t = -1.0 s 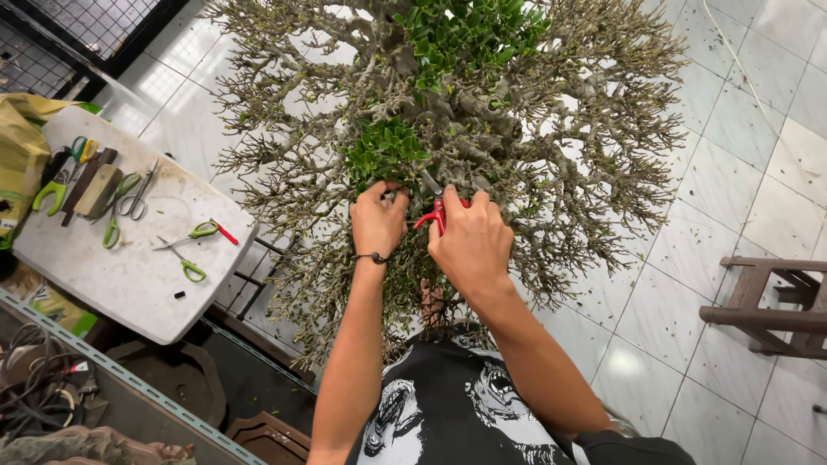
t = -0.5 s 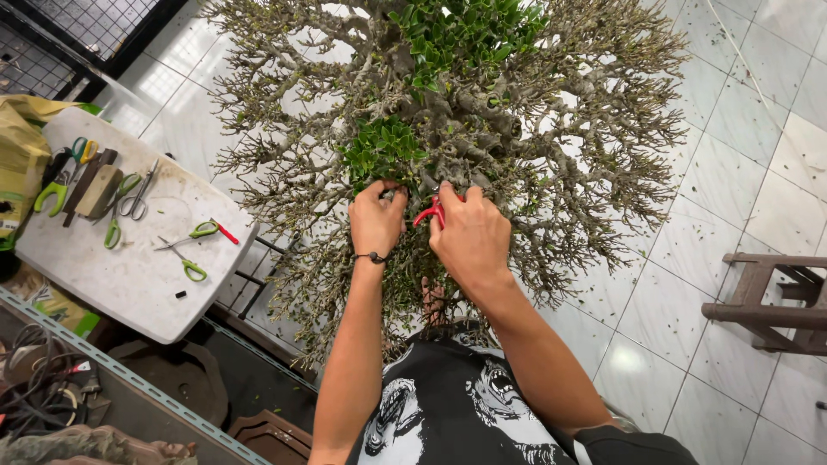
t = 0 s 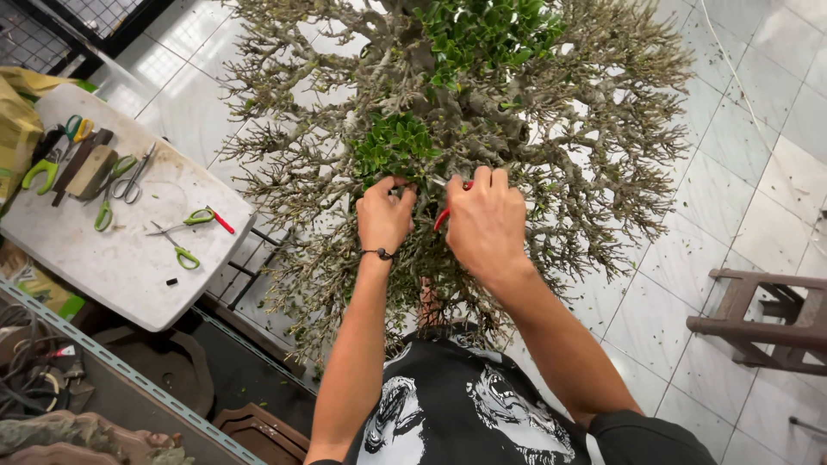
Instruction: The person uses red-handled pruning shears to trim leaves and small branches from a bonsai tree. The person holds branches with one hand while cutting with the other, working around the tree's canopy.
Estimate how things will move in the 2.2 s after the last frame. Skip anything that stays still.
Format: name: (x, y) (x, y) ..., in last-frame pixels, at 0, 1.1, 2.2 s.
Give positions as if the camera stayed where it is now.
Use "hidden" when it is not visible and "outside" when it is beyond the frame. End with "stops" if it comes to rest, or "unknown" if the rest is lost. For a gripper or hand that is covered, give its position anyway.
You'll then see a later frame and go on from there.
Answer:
red-handled pruning shears: (450, 200) (467, 197) (461, 188)

